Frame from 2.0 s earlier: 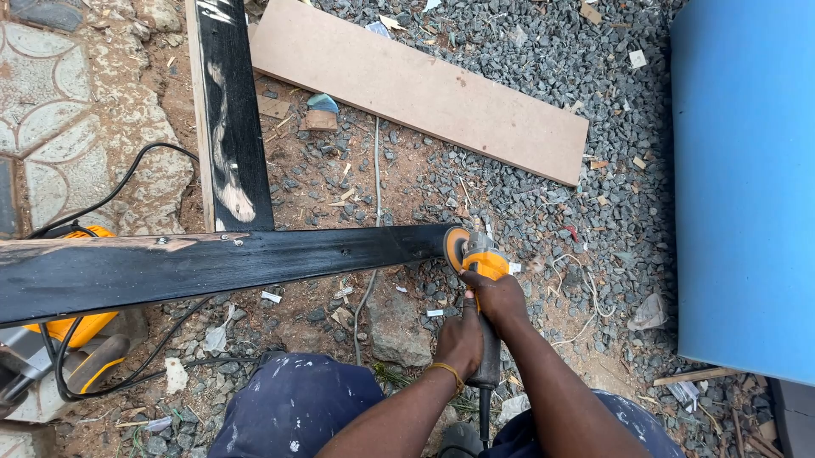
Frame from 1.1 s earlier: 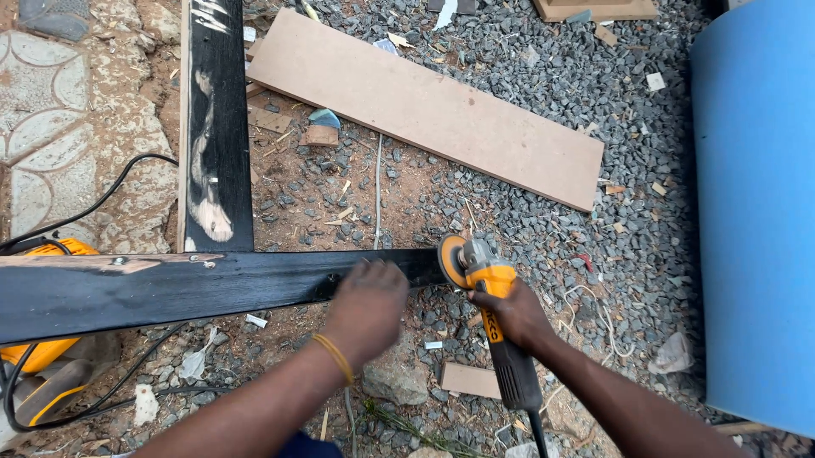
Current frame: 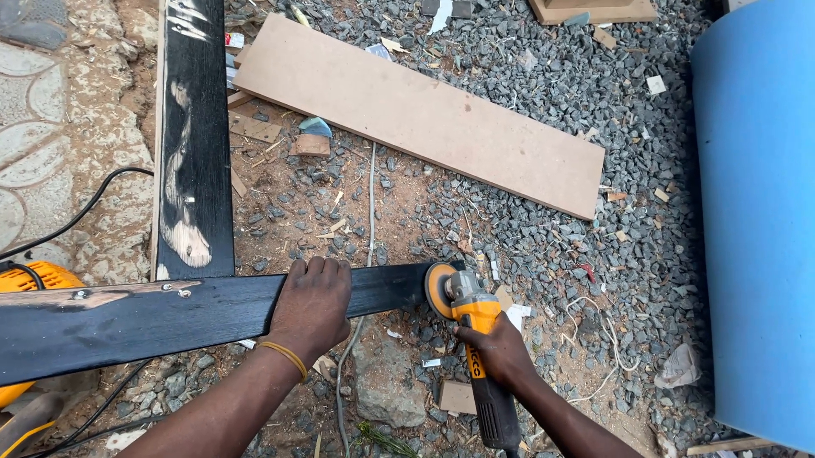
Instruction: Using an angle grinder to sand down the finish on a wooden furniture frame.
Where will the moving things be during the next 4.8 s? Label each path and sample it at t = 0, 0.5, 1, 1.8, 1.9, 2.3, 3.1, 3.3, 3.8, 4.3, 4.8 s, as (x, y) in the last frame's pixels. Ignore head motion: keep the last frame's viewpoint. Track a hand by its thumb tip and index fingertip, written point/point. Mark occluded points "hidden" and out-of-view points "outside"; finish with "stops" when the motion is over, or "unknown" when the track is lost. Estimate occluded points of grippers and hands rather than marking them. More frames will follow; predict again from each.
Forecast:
orange and black angle grinder: (481, 337) (484, 333) (492, 339) (491, 346) (493, 345) (496, 339) (489, 349) (489, 352) (490, 354) (484, 330) (493, 332)
left hand: (337, 316)/(338, 284) (382, 302)/(340, 282) (384, 299)/(341, 284) (404, 324)/(387, 300) (461, 381)/(434, 377) (526, 412)/(507, 388) (525, 424)/(483, 414) (435, 392)/(423, 377) (320, 323)/(322, 277) (325, 322)/(325, 274) (360, 317)/(352, 276)
right hand: (456, 329)/(473, 321) (460, 325)/(471, 327) (467, 330)/(477, 338) (456, 336)/(481, 337) (464, 337)/(477, 332) (469, 329)/(480, 332) (453, 336)/(484, 338) (456, 341)/(486, 346) (455, 346)/(484, 349) (443, 322)/(473, 325) (457, 324)/(486, 328)

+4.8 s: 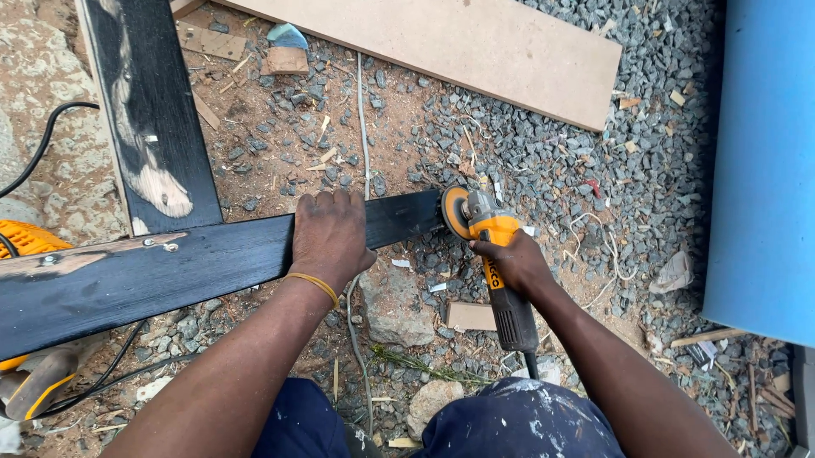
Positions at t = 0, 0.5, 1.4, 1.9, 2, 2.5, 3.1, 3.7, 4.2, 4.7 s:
orange and black angle grinder: (500, 253) (503, 249) (479, 270) (475, 263) (450, 287) (467, 273) (435, 273) (435, 277) (416, 287) (434, 289)
left hand: (363, 249)/(351, 207) (363, 246)/(352, 206) (353, 181)/(330, 159) (279, 184)/(263, 165) (245, 185)/(228, 158) (268, 178)/(214, 158) (290, 177)/(260, 161) (282, 168)/(264, 149) (265, 171)/(265, 152) (261, 181)/(277, 163)
right hand: (464, 248)/(492, 249) (467, 243)/(493, 245) (443, 268)/(473, 257) (434, 260)/(464, 255) (404, 283)/(437, 274) (434, 263)/(460, 265) (396, 265)/(430, 260) (387, 269)/(423, 261) (368, 280)/(409, 268) (397, 285)/(429, 279)

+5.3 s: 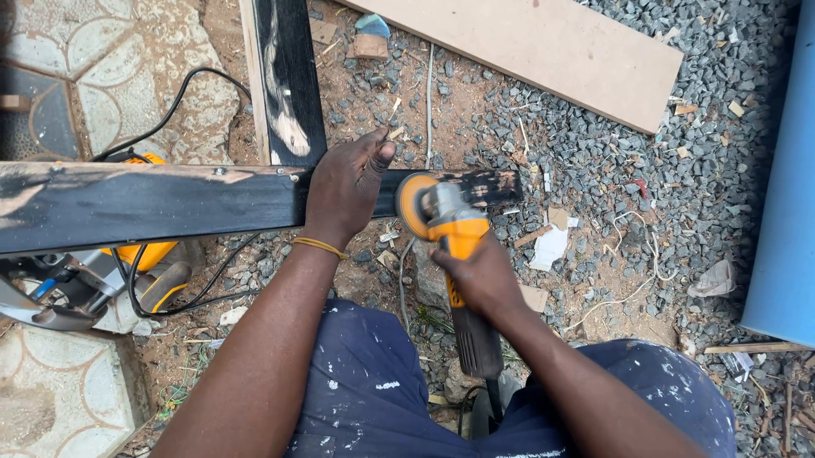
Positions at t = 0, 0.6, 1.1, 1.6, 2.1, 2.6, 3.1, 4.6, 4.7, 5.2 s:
orange and black angle grinder: (465, 261) (445, 261) (406, 270) (376, 256) (380, 159) (405, 120) (389, 91) (388, 100) (378, 88) (375, 100)
left hand: (390, 137)/(389, 124) (361, 143)/(363, 117) (200, 158)/(219, 101) (86, 156)/(121, 90) (118, 70)/(104, 76) (134, 102)/(111, 46) (143, 67)/outside (461, 80)/(387, 57) (457, 74)/(382, 44) (449, 75)/(383, 49)
right hand: (424, 250)/(456, 241) (408, 259)/(443, 244) (365, 287)/(396, 265) (328, 258)/(375, 228) (336, 171)/(369, 132) (378, 149)/(400, 108) (362, 130)/(375, 84) (352, 114)/(367, 77) (350, 116)/(365, 80) (362, 109)/(370, 84)

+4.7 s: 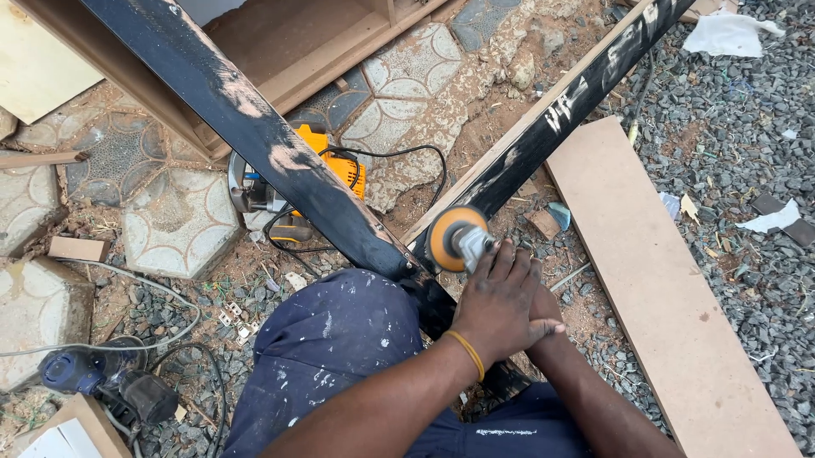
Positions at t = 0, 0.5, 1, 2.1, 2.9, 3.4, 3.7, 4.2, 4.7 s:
orange and black angle grinder: (507, 280) (503, 275) (499, 282) (501, 270) (526, 257) (487, 287) (484, 284) (508, 279) (490, 289)
left hand: (559, 328)/(534, 263) (553, 323)/(531, 267) (543, 339)/(524, 276) (536, 338)/(525, 265) (566, 317)/(551, 252) (537, 345)/(510, 264) (527, 342)/(508, 270) (544, 333)/(531, 267) (535, 346)/(522, 265)
right hand: (475, 275)/(507, 264) (495, 265)/(517, 255) (499, 281)/(521, 272) (499, 294)/(518, 283) (508, 293)/(528, 283) (497, 293)/(515, 280) (492, 294)/(510, 281) (506, 295)/(524, 282) (511, 296)/(529, 283)

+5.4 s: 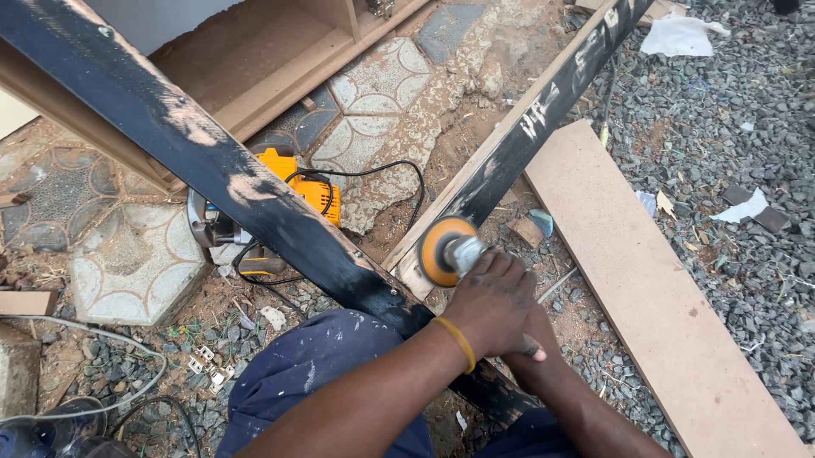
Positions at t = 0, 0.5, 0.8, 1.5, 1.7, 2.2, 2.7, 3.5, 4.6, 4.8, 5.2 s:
orange and black angle grinder: (500, 290) (500, 304) (522, 307) (507, 298) (495, 303) (497, 311) (528, 272) (537, 272) (501, 292) (523, 278) (521, 274)
left hand: (541, 355)/(529, 279) (453, 174)/(447, 145) (368, 156)/(376, 139) (396, 176)/(408, 158) (393, 173)/(410, 158) (375, 165)/(398, 148) (376, 165)/(392, 137) (396, 168)/(406, 142) (391, 165)/(405, 136) (382, 162)/(396, 134) (376, 161)/(393, 134)
right hand: (485, 291)/(507, 270) (470, 311)/(497, 285) (494, 308)/(521, 285) (479, 308)/(507, 280) (468, 313)/(496, 285) (470, 326)/(505, 281) (499, 281)/(530, 263) (508, 277)/(540, 258) (474, 300)/(508, 275) (493, 282)/(530, 263) (489, 275)/(526, 257)

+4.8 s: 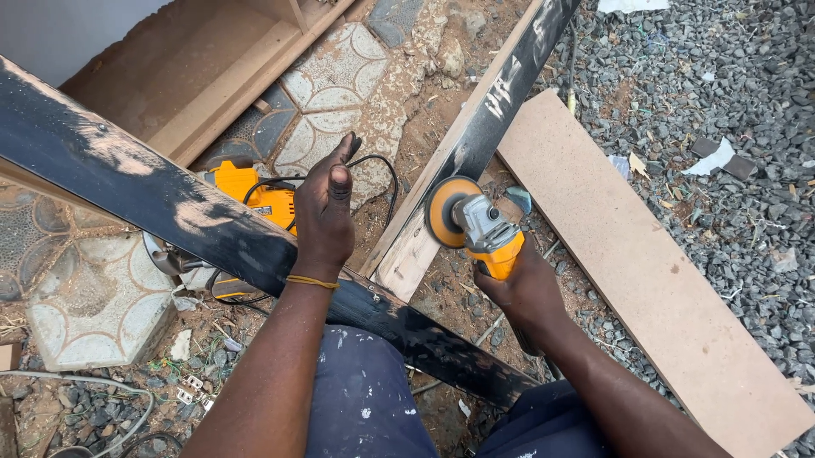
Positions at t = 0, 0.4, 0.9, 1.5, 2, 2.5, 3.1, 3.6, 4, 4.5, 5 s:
orange and black angle grinder: (503, 262) (501, 257) (516, 237) (480, 233) (521, 221) (491, 248) (484, 267) (501, 272) (503, 271) (493, 270) (496, 279)
left hand: (334, 164)/(348, 129) (327, 163)/(344, 129) (314, 158)/(330, 126) (258, 169)/(285, 120) (267, 164)/(288, 110) (452, 212)/(452, 223) (460, 271)/(503, 289) (470, 290)/(502, 298) (481, 298)/(505, 300) (473, 291)/(500, 293) (359, 188)/(388, 202)
right hand: (473, 270)/(509, 244) (468, 264)/(504, 239) (486, 245)/(516, 219) (446, 246)/(483, 223) (494, 221)/(529, 203) (463, 261)/(489, 223) (451, 268)/(489, 251) (471, 272)/(510, 257) (474, 265)/(508, 263) (463, 268)/(483, 257) (460, 280)/(485, 264)

